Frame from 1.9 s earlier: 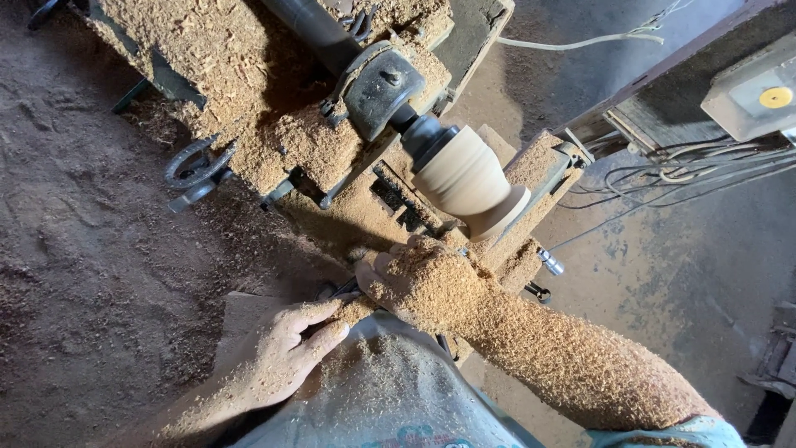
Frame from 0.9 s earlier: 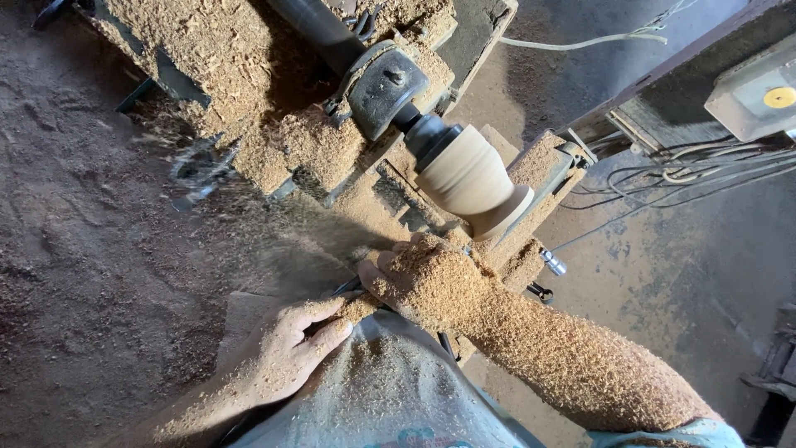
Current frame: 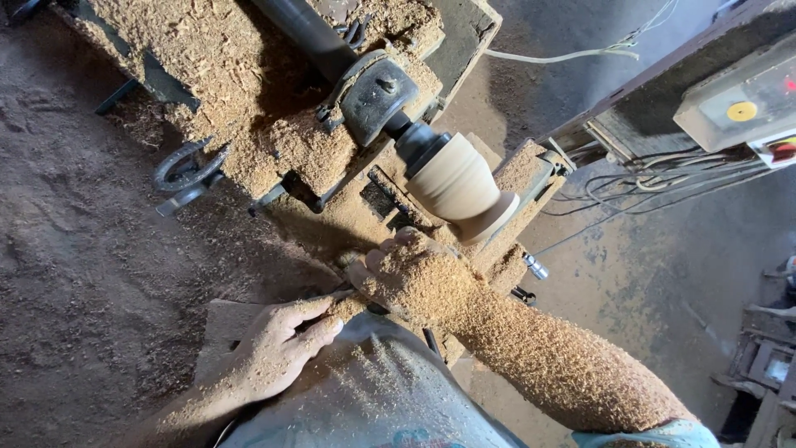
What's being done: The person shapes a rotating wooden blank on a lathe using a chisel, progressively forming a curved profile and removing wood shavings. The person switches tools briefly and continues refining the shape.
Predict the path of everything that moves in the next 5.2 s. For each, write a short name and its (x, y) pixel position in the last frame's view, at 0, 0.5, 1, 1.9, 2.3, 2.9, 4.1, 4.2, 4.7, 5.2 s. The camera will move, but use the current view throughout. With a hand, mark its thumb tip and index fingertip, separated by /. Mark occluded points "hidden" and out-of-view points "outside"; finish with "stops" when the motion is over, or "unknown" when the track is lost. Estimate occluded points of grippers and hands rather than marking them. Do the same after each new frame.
narrow flat steel chisel: (363, 297) (344, 299) (269, 306) (369, 218) (375, 222) (381, 220) (406, 202) stops
wide dark flat chisel: hidden hidden hidden hidden hidden hidden hidden hidden (492, 326) (501, 297)
left hand: (338, 318)/(357, 298) (326, 321)/(341, 294) (262, 349)/(262, 325) (357, 236)/(356, 227) (360, 248)/(348, 225) (353, 249)/(339, 249) (367, 321)/(371, 307) (364, 320)/(369, 304) (344, 358)/(343, 344) (347, 380)/(346, 364)
right hand: (426, 266)/(422, 246) (453, 246)/(415, 239) (361, 301)/(370, 299) (487, 293)/(495, 309) (487, 296)/(521, 289) (509, 292)/(532, 288) (577, 279)/(574, 274) (617, 284)/(599, 275) (531, 289)/(520, 299) (532, 276)/(520, 281)

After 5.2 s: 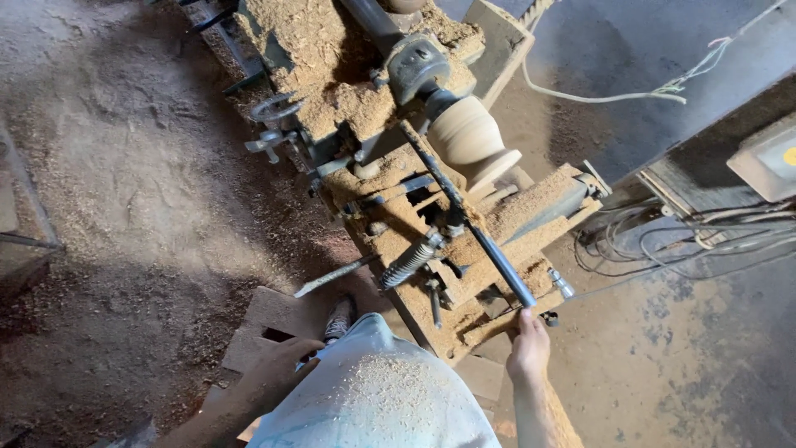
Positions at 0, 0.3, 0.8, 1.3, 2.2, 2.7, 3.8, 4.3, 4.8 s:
wide dark flat chisel: (495, 325) (587, 340) (576, 319) (412, 222) (383, 243) (386, 238) (387, 234) stops
left hand: (322, 359)/(327, 349) (342, 333)/(352, 320) (471, 339)/(484, 301) (382, 264)/(380, 254) (363, 253)/(354, 237) (369, 238)/(359, 238) (378, 236)/(358, 238) (376, 234)/(356, 236) (376, 230)/(349, 247)
right hand: (530, 309)/(518, 314) (618, 322)/(592, 317) (606, 307)/(589, 310) (412, 222)/(410, 230) (380, 234)/(393, 233) (432, 218)/(419, 214) (391, 210)/(378, 193) (394, 205)/(377, 184) (374, 232)/(365, 208)

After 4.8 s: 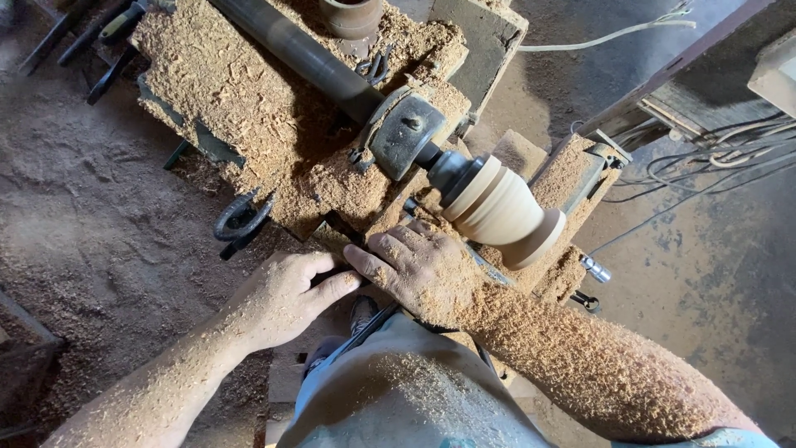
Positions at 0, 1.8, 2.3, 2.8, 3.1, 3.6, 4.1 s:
left hand: (365, 269)/(342, 287) (361, 302)/(348, 317) (353, 287)/(338, 307) (355, 286)/(339, 300) (348, 286)/(338, 295) (350, 281)/(336, 296) (350, 280)/(332, 302)
right hand: (365, 281)/(346, 248) (422, 242)/(417, 226) (361, 263)/(350, 259) (365, 270)/(350, 260) (361, 273)/(345, 258) (363, 277)/(345, 255) (361, 283)/(338, 255)

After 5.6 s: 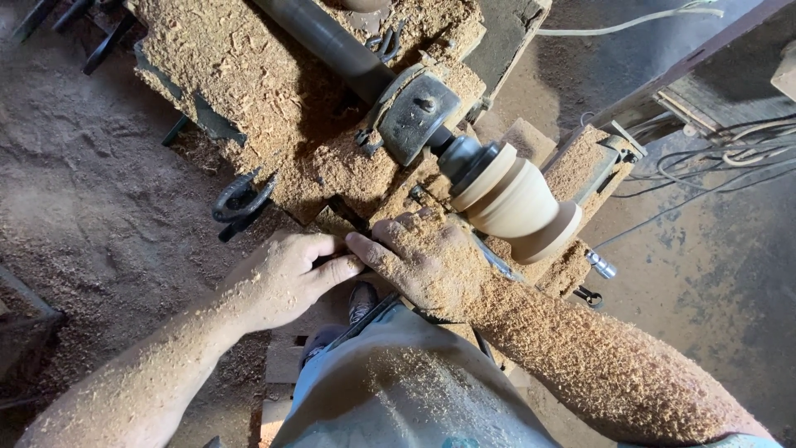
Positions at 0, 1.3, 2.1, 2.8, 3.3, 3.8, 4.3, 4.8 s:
wide dark flat chisel: (379, 244) (380, 247) (379, 248) (382, 250) (383, 255) stops
left hand: (361, 250)/(353, 262) (356, 264)/(345, 269) (356, 254)/(347, 263) (356, 264)/(344, 273) (363, 282)/(327, 299) (366, 293)/(331, 316) (361, 288)/(339, 309) (359, 277)/(350, 290)
right hand: (376, 268)/(361, 216) (385, 272)/(380, 204) (397, 277)/(396, 201) (402, 272)/(404, 192) (394, 259)/(397, 236) (363, 273)/(358, 268) (353, 288)/(343, 256) (355, 298)/(348, 246)

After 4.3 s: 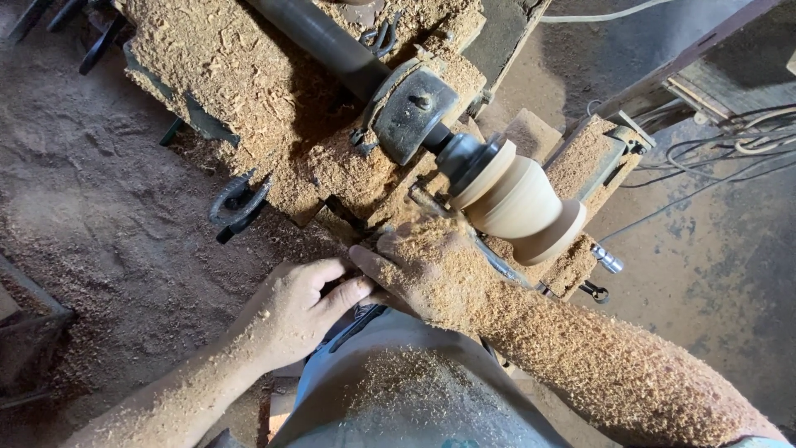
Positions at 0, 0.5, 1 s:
left hand: (366, 284)/(345, 305) (364, 272)/(355, 286) (365, 278)/(355, 293)
right hand: (358, 284)/(348, 252) (360, 294)/(352, 242) (365, 283)/(366, 248)

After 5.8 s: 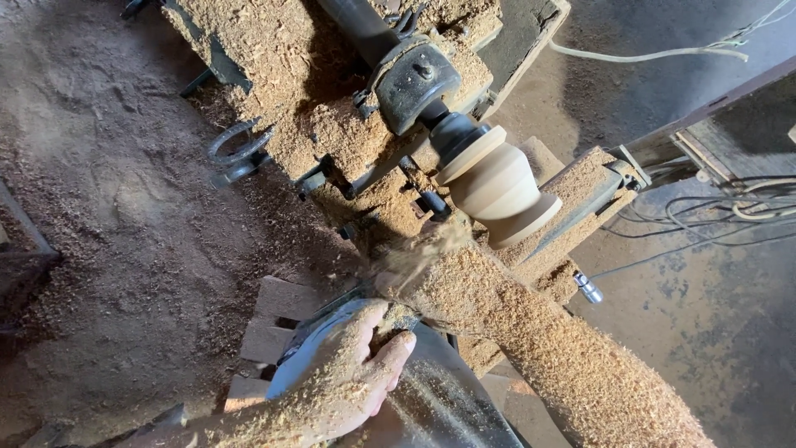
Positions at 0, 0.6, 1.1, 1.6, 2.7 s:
wide dark flat chisel: (417, 286) (417, 293) (407, 304) (401, 307) (401, 314)
left hand: (394, 359)/(393, 321) (396, 351)/(381, 307) (385, 345)/(375, 318) (377, 348)/(353, 357) (385, 352)/(390, 323)
right hand: (442, 245)/(418, 249) (419, 217)/(408, 225) (412, 274)/(400, 294) (447, 295)/(429, 273) (460, 270)/(442, 264)

